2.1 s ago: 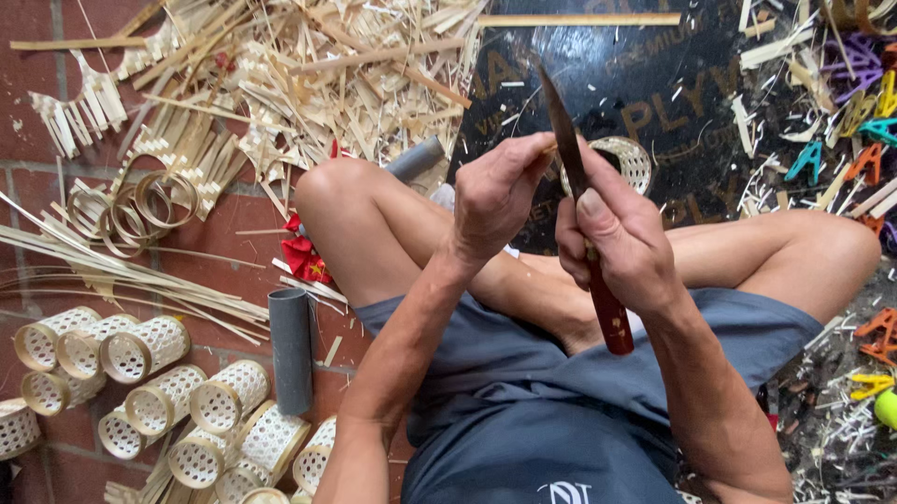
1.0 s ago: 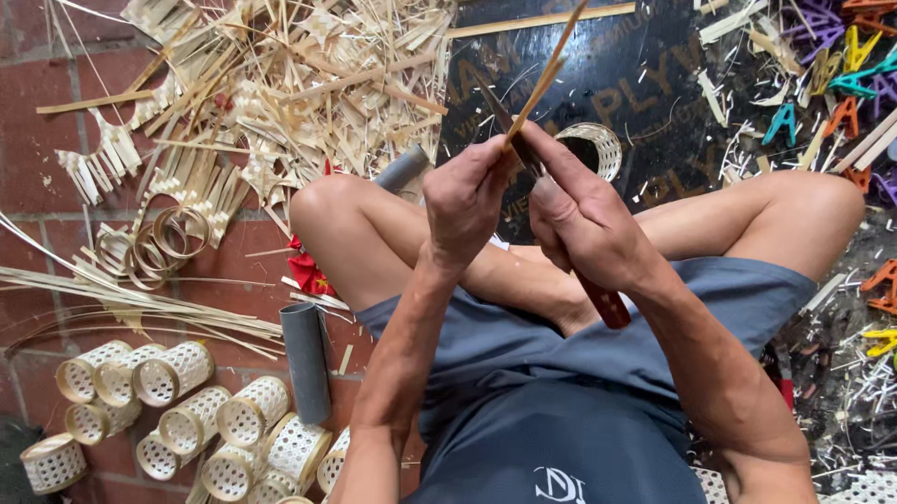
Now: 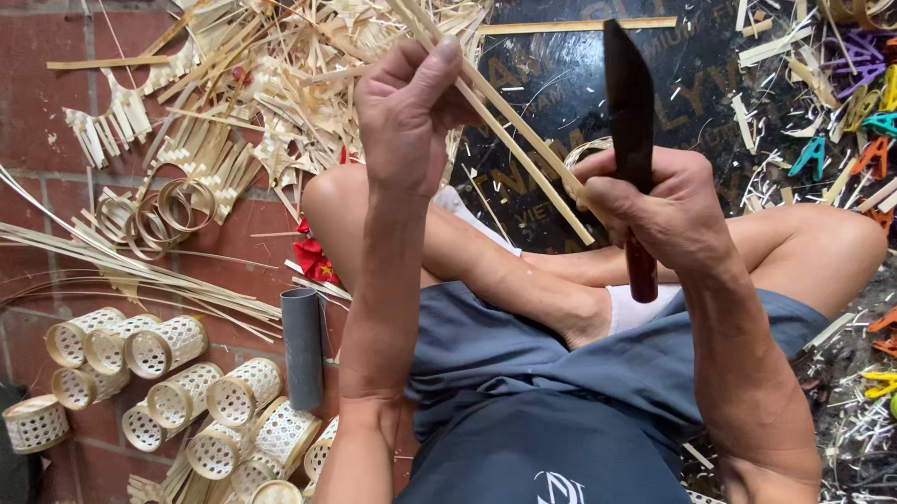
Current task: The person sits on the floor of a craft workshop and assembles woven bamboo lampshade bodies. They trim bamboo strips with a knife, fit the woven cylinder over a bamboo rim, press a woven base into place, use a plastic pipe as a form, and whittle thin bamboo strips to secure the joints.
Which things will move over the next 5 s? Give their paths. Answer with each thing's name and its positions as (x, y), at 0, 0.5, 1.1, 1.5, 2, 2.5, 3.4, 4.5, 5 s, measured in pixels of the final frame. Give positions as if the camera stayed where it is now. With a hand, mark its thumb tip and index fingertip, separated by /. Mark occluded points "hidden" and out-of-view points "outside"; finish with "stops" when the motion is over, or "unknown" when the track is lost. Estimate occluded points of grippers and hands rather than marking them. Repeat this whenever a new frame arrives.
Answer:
red-handled knife: (634, 161) (653, 168) (685, 119) (712, 84) (729, 117) stops
thin golden bamboo strip: (505, 109) (508, 98) (513, 71) (533, 60) (700, 81) (675, 152) (606, 239) (603, 205) (590, 263)
pale split bamboo strip: (507, 143) (480, 75) (534, 100) (563, 45) stops
long gray plastic pipe: (412, 164) (412, 164) (412, 164) (412, 164) (414, 164) (529, 52) (584, 176) (535, 218) (582, 279)
left hand: (439, 50)/(451, 59) (477, 82)/(495, 65) (479, 39)/(489, 30) outside/(521, 7) (401, 186)/(398, 165) (516, 99)/(507, 39) (567, 182)/(570, 183) (580, 218)/(587, 162) (567, 249)/(583, 278)
right hand: (595, 185)/(583, 179) (604, 197)/(606, 194) (649, 117)/(666, 142) (692, 83)/(723, 57) (723, 60)/(721, 64) (678, 142)/(663, 132) (584, 230)/(601, 208) (632, 228)/(616, 227) (618, 271)/(645, 195)

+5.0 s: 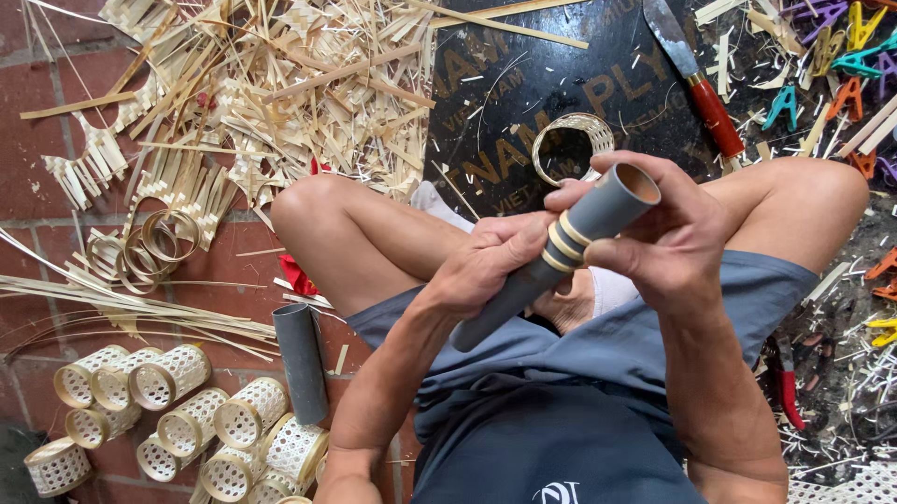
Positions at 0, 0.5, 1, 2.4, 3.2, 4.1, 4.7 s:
thin golden bamboo strip: (565, 242) (536, 141) (515, 137) hidden (447, 225) (444, 232) (491, 302)
long gray plastic pipe: (554, 259) (466, 162) (325, 142) (328, 161) stops
dark metal cutters: hidden hidden hidden outside (827, 360) (547, 281) (587, 306)
left hand: (541, 231)/(563, 259) (473, 168)/(463, 107) (338, 137)/(330, 136) (447, 230)/(447, 230) (522, 241)/(530, 228) (519, 262)/(524, 248) (418, 267)/(442, 264)
right hand: (590, 246)/(607, 166) (528, 171)/(533, 119) (505, 147)/(497, 136) (832, 247)/(841, 232) (835, 331)/(838, 303) (560, 304)/(551, 264) (580, 330)/(581, 299)

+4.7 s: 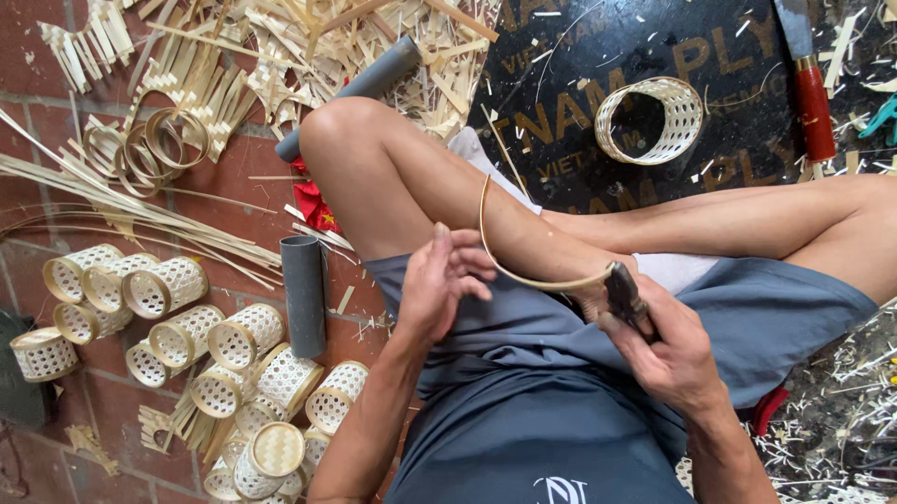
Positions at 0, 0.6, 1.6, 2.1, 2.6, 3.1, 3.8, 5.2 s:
thin golden bamboo strip: (513, 273) (561, 184) (490, 205) (496, 182) (488, 115) (445, 173) (525, 178) (631, 109)
dark metal cutters: (629, 301) (671, 263) (600, 296) (827, 309) hidden hidden hidden hidden
woven bamboo cylinder with rims: (649, 122) (649, 122) (649, 122) (649, 122) (649, 122) (649, 122) (649, 122) (611, 146)
left hand: (442, 222)/(468, 224) (544, 200)/(565, 175) (556, 270)/(552, 268) (527, 210)/(532, 198) (478, 142)/(475, 133) (388, 173)/(386, 151) (395, 141)/(418, 125) (574, 200)/(599, 182)
right hand: (602, 319)/(611, 288) (646, 277)/(671, 224) (575, 323)/(571, 293) (772, 319)/(809, 295) (872, 269)/(895, 256) (668, 87)/(673, 75) (692, 126)/(690, 130) (627, 209)/(628, 198)

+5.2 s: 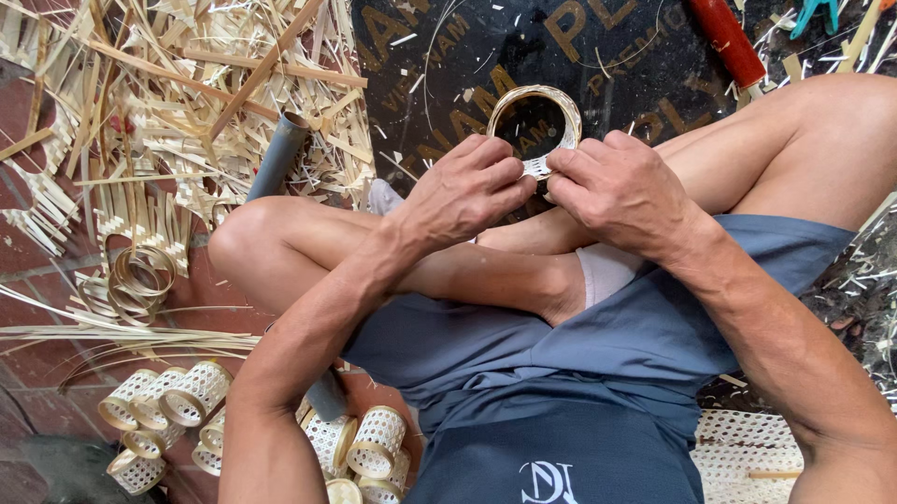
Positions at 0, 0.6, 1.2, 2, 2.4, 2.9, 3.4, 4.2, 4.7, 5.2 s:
thin golden bamboo strip: (534, 92) (532, 90) (533, 91) (528, 85) (535, 89) (527, 94) (516, 98) (531, 303) (566, 278) (599, 253)
woven bamboo cylinder with rims: (534, 132) (531, 127) (527, 129) (532, 125) (538, 125) (528, 120) (529, 133) (524, 248) (522, 244) (545, 234)
left hand: (511, 203)/(529, 179) (522, 199)/(539, 168) (518, 175)/(518, 168) (513, 184)/(509, 175) (516, 190)/(507, 183) (500, 188)/(499, 178) (510, 196)/(504, 187) (504, 350)/(515, 315) (511, 337)/(524, 299) (553, 339)/(548, 307)
right hand: (569, 194)/(566, 182) (568, 195)/(561, 176) (568, 194)/(561, 179) (557, 163)/(561, 156) (554, 170)/(556, 166) (539, 175)/(554, 171) (552, 170)/(558, 168) (566, 306)/(559, 294) (578, 307)/(554, 282) (614, 258)/(609, 240)

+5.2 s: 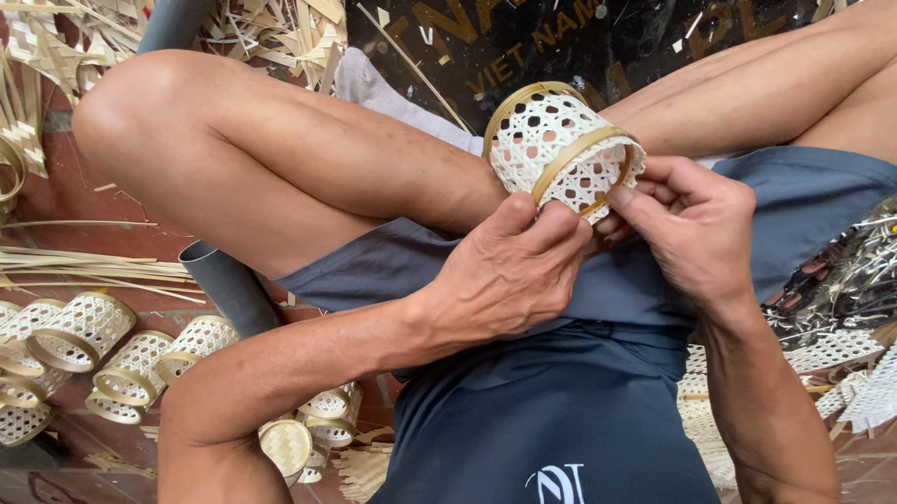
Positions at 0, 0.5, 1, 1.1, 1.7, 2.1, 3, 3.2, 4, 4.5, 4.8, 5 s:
thin golden bamboo strip: (617, 182) (562, 214) (497, 253) (521, 255) (546, 266) (544, 261) (553, 254) (550, 257) (547, 261) (556, 265) stops
woven bamboo cylinder with rims: (561, 154) (532, 175) (507, 178) (520, 184) (543, 198) (542, 196) (553, 188) (548, 192) (547, 202) stops
left hand: (558, 278)/(555, 242) (482, 279)/(512, 245) (458, 261)/(471, 239) (468, 272)/(495, 244) (488, 306)/(493, 281) (500, 282)/(508, 263) (489, 287)/(487, 257) (487, 293)/(482, 273) (495, 287)/(492, 277) (508, 295)/(519, 257) (504, 294)/(516, 267) (502, 299)/(519, 266)
right hand: (626, 190)/(620, 169) (572, 263)/(551, 233) (545, 265)/(533, 248) (574, 262)/(553, 240) (575, 271)/(580, 258) (568, 269)/(577, 253) (595, 269)/(598, 240) (589, 269)/(597, 251) (579, 271)/(590, 246) (584, 278)/(586, 256) stops

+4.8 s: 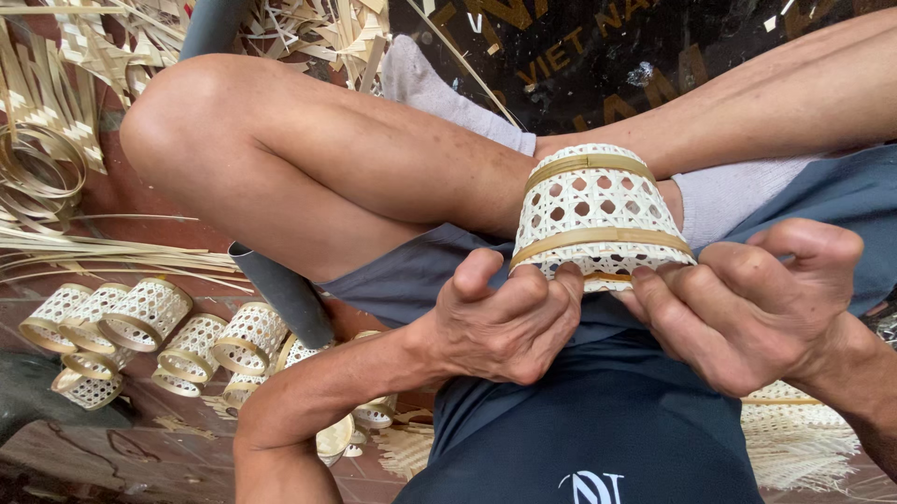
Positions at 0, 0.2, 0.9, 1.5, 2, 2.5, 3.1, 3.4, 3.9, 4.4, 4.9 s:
thin golden bamboo strip: (605, 277) (609, 274) (617, 285) (601, 287) hidden hidden hidden (670, 289) (642, 252) (615, 217) hidden
woven bamboo cylinder with rims: (598, 216) (600, 211) (600, 210) (606, 211) (605, 217) (604, 217) (601, 235) (627, 224) (617, 185) (614, 136) (629, 166)
left hand: (549, 302)/(563, 276) (547, 307)/(567, 275) (572, 312)/(594, 279) (555, 316)/(575, 284) (541, 318)/(557, 292) (547, 315)/(563, 286) (528, 310)/(537, 281) (593, 303)/(609, 290) (580, 162)/(588, 107) (565, 199)/(552, 151) (597, 240)/(606, 226)
right hand: (635, 293)/(644, 265) (641, 291)/(649, 266) (660, 304)/(650, 273) (644, 293)/(630, 262) (637, 322)/(623, 299) (641, 289)/(624, 266) (639, 321)/(628, 304) (689, 248)/(724, 197) (650, 147)/(697, 156) (658, 150)/(696, 139) (666, 234)/(685, 215)

